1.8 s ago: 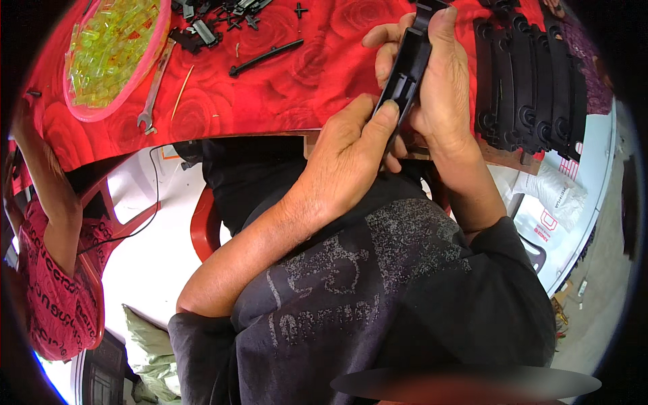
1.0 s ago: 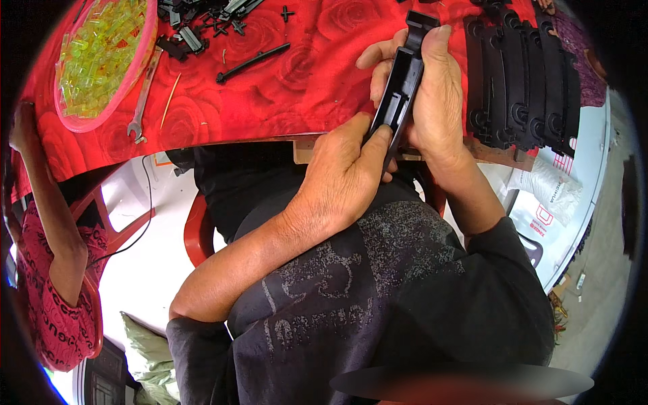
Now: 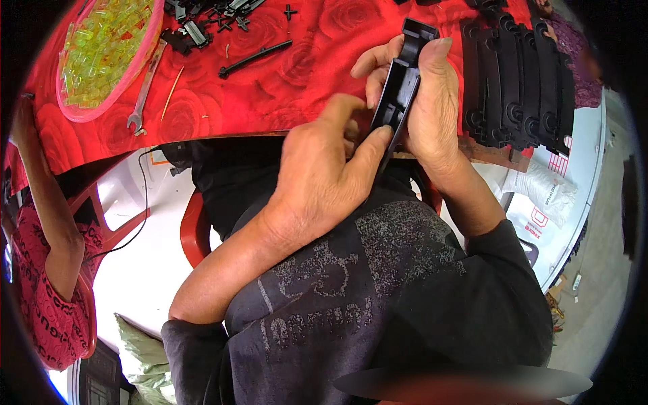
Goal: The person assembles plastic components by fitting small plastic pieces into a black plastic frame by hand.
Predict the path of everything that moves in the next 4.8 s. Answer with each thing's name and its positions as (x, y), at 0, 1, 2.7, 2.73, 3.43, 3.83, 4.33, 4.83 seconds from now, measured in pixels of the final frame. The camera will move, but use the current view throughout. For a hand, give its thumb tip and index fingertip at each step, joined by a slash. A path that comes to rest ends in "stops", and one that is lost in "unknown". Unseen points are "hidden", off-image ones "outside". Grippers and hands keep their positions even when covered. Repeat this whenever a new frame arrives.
long black plastic frame: (394, 105) (390, 106) (383, 100) (382, 100) (381, 111) (386, 109) (400, 103) (418, 98)
left hand: (384, 132)/(365, 118) (355, 147)/(373, 128) (363, 149)/(375, 119) (362, 149)/(374, 120) (354, 147)/(350, 117) (368, 148)/(363, 150) (386, 118)/(396, 149) (400, 122)/(399, 157)
right hand: (452, 36)/(387, 68) (452, 29)/(379, 61) (432, 37)/(358, 68) (430, 36)/(357, 68) (439, 32)/(361, 66) (440, 33)/(363, 62) (462, 37)/(393, 61) (482, 31)/(430, 21)

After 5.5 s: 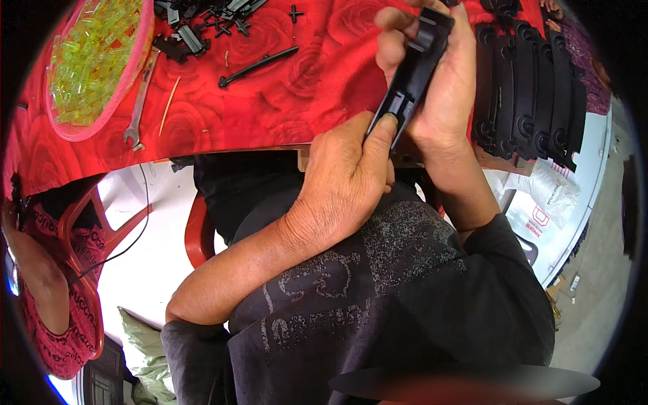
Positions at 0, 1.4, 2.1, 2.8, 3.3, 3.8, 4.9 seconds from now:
long black plastic frame: (407, 90) (366, 85) (364, 90) (365, 97) (353, 86) (351, 85) (324, 91)
thin black plastic rod: (259, 65) (269, 65) (299, 79) (333, 98) (335, 88) (347, 76) (332, 72)
left hand: (388, 120)/(387, 152) (258, 77)/(242, 74) (347, 127)/(342, 118) (318, 108)/(313, 101) (325, 103)/(315, 92) (331, 88)/(321, 82) (309, 77)/(293, 71)
right hand: (466, 14)/outside (388, 57)/(353, 46) (377, 60)/(348, 54) (364, 123)/(363, 63) (377, 113)/(373, 78) (382, 126)/(383, 110) (344, 134)/(349, 119)

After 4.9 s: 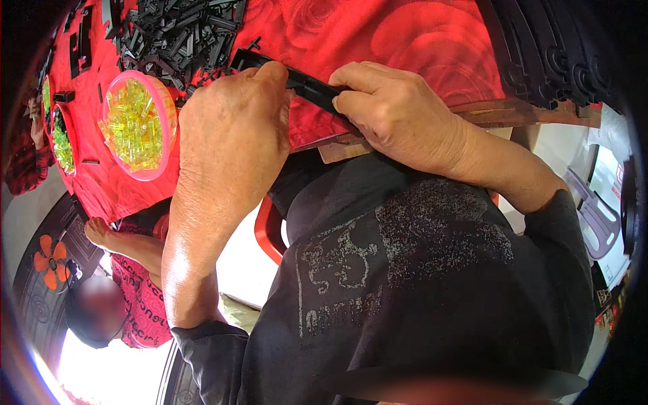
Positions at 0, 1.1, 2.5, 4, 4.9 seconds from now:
long black plastic frame: (316, 92) (309, 95) (301, 94) (296, 100) (292, 108)
left hand: (284, 95)/(267, 97) (281, 122)/(277, 113) (270, 102)/(260, 105) (266, 105)/(262, 105) (251, 111)/(241, 116)
right hand: (348, 124)/(349, 109) (339, 134)/(334, 106) (338, 124)/(329, 106) (335, 124)/(318, 104) (332, 120)/(312, 91)

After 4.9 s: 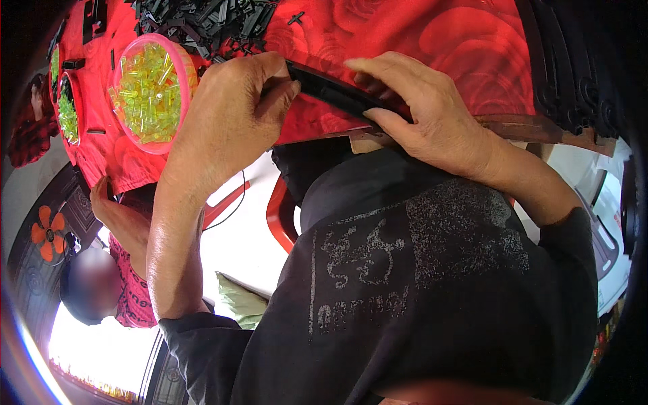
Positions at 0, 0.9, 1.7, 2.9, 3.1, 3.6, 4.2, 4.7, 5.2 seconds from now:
long black plastic frame: (330, 91) (320, 95) (313, 96) (308, 96) (306, 94) (308, 93) (310, 88) (300, 87) (300, 91)
left hand: (284, 88)/(273, 92) (283, 97)/(274, 97) (279, 101)/(269, 104) (281, 104)/(270, 110) (280, 104)/(272, 107) (287, 103)/(279, 106) (287, 94)/(280, 91) (266, 75)/(262, 84) (270, 78)/(268, 81)
right hand: (370, 110)/(354, 77) (354, 106)/(360, 92) (348, 105)/(361, 89) (339, 106)/(357, 88) (335, 102)/(353, 83) (331, 99)/(351, 80) (323, 97)/(348, 78) (324, 92)/(342, 76) (337, 100)/(343, 79)

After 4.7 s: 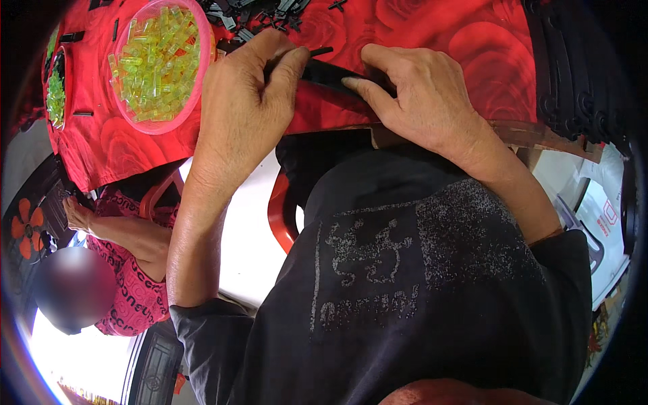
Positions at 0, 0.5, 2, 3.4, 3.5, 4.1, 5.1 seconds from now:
long black plastic frame: (326, 76) (326, 79) (325, 79) (324, 74) (321, 73) (345, 64) (381, 43)
thin black plastic rod: (315, 53) (316, 58) (311, 55) (296, 47) (289, 48) (288, 80) (289, 11)
left hand: (299, 55)/(290, 66) (302, 60)/(296, 64) (297, 59)/(290, 67) (284, 60)/(280, 69) (279, 62)/(277, 71) (285, 107)/(281, 108) (287, 37)/(275, 41)
right hand: (352, 83)/(369, 71) (364, 93)/(372, 73) (382, 113)/(357, 92) (388, 114)/(355, 85) (389, 116)/(351, 83) (376, 68)/(356, 60) (386, 22)/(379, 12)

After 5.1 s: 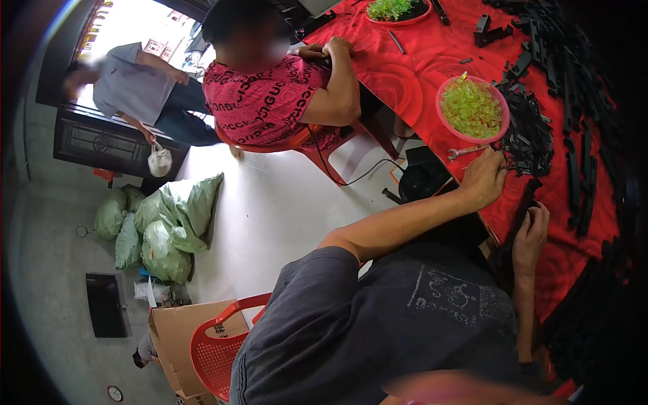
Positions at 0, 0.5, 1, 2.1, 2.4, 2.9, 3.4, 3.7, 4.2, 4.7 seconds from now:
long black plastic frame: (519, 220) (514, 214) (511, 219) (515, 229) (515, 231) (516, 238) (518, 245) (518, 248) (520, 251) (524, 254)
thin black plastic rod: (512, 167) (502, 172) (493, 177) stops
left hand: (502, 173)/(498, 168) (510, 205)/(510, 187) (506, 224)/(509, 200) (508, 229)/(514, 216) (511, 225)/(513, 218) (510, 230)/(513, 222) (513, 243)/(516, 234) (514, 246)/(516, 240) (514, 249)/(519, 239) (518, 253)/(520, 246)
right hand: (531, 214)/(532, 208) (518, 216)/(523, 207) (524, 217)/(532, 204) (522, 226)/(522, 208) (521, 227)/(520, 210) (522, 232)/(520, 214) (527, 239)/(523, 220) (528, 242)/(523, 224) (530, 245)/(526, 226) (535, 249)/(532, 228)

